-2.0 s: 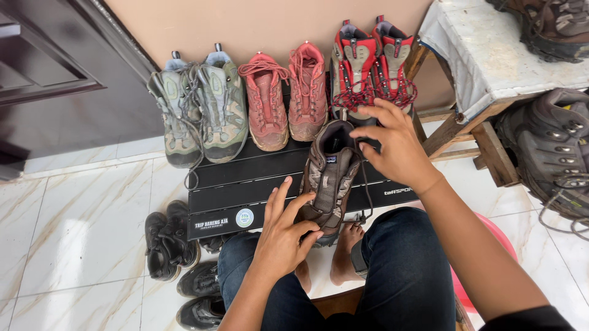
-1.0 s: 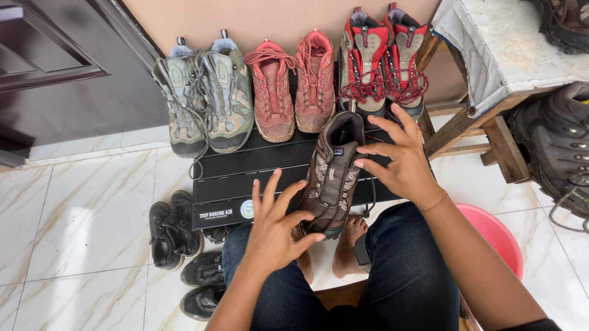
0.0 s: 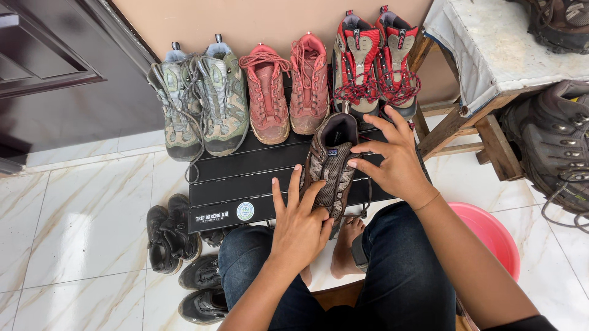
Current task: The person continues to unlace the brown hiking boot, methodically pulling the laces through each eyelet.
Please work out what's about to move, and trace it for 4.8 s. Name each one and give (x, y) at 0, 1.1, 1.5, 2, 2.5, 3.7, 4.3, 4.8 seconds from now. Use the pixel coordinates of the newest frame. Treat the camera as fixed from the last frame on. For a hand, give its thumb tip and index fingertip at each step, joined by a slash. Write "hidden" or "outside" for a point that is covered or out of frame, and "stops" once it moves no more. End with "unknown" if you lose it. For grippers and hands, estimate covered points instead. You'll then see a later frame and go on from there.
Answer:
left hand: (331, 221)/(322, 223) (308, 233)/(295, 238) (330, 217)/(321, 217) (339, 224)/(326, 215) (321, 233)/(319, 233) (330, 219)/(323, 223) (344, 258)/(328, 252) (332, 237)/(326, 243)

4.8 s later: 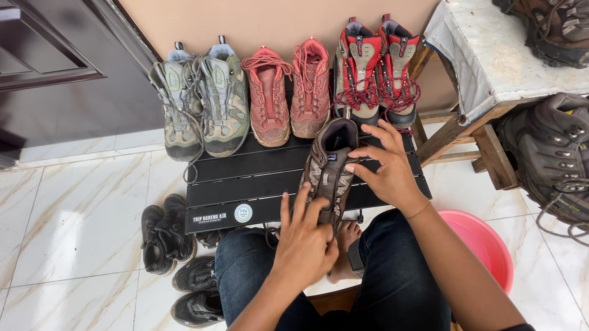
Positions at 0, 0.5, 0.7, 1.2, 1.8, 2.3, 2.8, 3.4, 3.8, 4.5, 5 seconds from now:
dark brown shoelace: (334, 221) (336, 213) (336, 220) (335, 218) (327, 216) (317, 208) (313, 205) (311, 210) stops
left hand: (331, 241)/(324, 247) (338, 217)/(327, 219) (338, 251)/(329, 258) (346, 224)/(328, 223) (326, 223)/(321, 210) (306, 209)/(311, 205) (306, 202)/(307, 200) (301, 205)/(297, 183) (311, 220)/(308, 185) (310, 221)/(313, 190) (313, 224)/(314, 190)
right hand: (348, 167)/(350, 155) (347, 164)/(351, 152) (348, 166)/(350, 156) (346, 166)/(351, 153) (348, 164)/(351, 153) (339, 186)/(336, 180) (340, 180)/(354, 152) (337, 179)/(347, 151) (345, 182)/(351, 155) (316, 220)/(317, 219) (309, 207)/(317, 202)

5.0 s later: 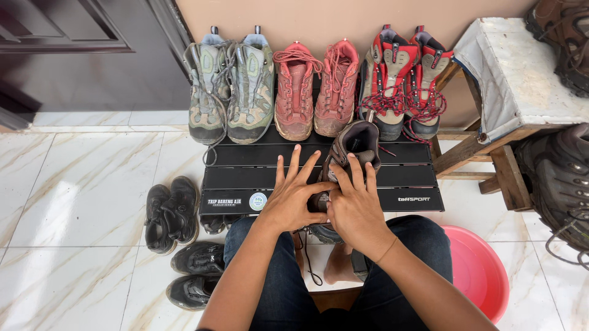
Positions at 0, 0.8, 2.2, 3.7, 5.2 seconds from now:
dark brown shoelace: (327, 204) (328, 208) (329, 216) (326, 226) (327, 225)
left hand: (330, 221)/(334, 187) (335, 230)/(338, 184) (334, 243)/(339, 185) stops
right hand: (328, 204)/(336, 200) (335, 223)/(339, 221) (331, 215)/(340, 201) (326, 204)/(335, 200) (329, 206)/(336, 205)

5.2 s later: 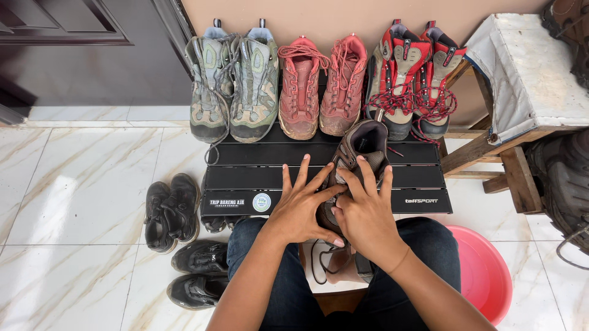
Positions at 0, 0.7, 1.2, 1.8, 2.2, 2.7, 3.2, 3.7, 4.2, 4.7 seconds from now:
dark brown shoelace: (334, 228) (334, 229) (333, 245) (346, 234) (344, 228) (337, 229) (349, 224) (352, 226) (382, 213) (376, 211)
right hand: (335, 209)/(343, 207) (338, 211)/(345, 211) (327, 211)/(340, 201) (338, 214)/(349, 207) (350, 250)/(358, 251) (337, 211)/(344, 207) (368, 211)/(369, 209) (368, 221)/(370, 219) (407, 210)/(413, 210) (393, 210)/(393, 208)

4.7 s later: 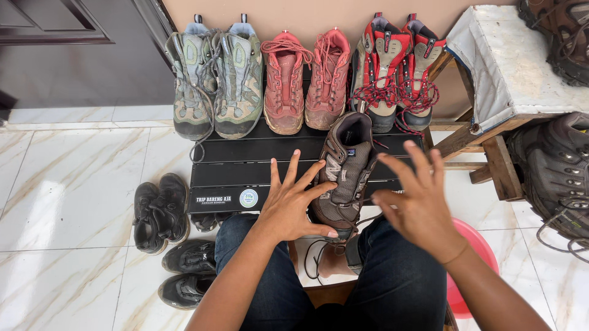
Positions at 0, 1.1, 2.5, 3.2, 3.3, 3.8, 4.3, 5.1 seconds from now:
dark brown shoelace: (361, 204) (347, 207) (365, 195) (358, 200) (343, 204) (358, 198) (370, 187) (345, 204)
right hand: (378, 202)/(377, 200) (360, 209)/(353, 201) (388, 191)/(386, 185) (371, 199)/(371, 192) (351, 208)/(350, 205) (372, 196)/(371, 189) (393, 183)/(392, 176) (352, 207)/(351, 198)

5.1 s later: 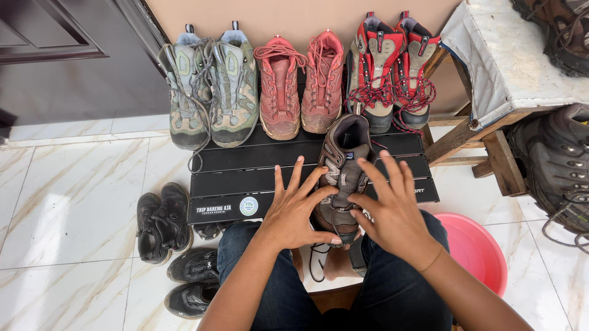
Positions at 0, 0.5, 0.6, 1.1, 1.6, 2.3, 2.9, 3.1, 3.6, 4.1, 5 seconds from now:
dark brown shoelace: (345, 208) (390, 179) (384, 184) (354, 193) (357, 167) (344, 173) (329, 175) (327, 173) (326, 170) (310, 204) (332, 177)
left hand: (344, 246)/(336, 191) (338, 245)/(337, 192) (337, 244)/(337, 192) (355, 195)/(351, 193) (258, 150)/(268, 152) (323, 182)/(352, 182) (332, 186)/(345, 177) (330, 183)/(344, 173) (328, 179)/(338, 176) (268, 161)/(275, 157) (335, 184)/(339, 175)
right hand: (352, 211)/(351, 202) (423, 176)/(421, 175) (411, 186)/(410, 181) (362, 193)/(359, 191) (395, 179)/(379, 172) (358, 170)/(350, 161) (345, 193)/(332, 151) (340, 195)/(347, 144) (336, 198)/(352, 150) (373, 242)/(364, 243) (345, 174)/(344, 157)

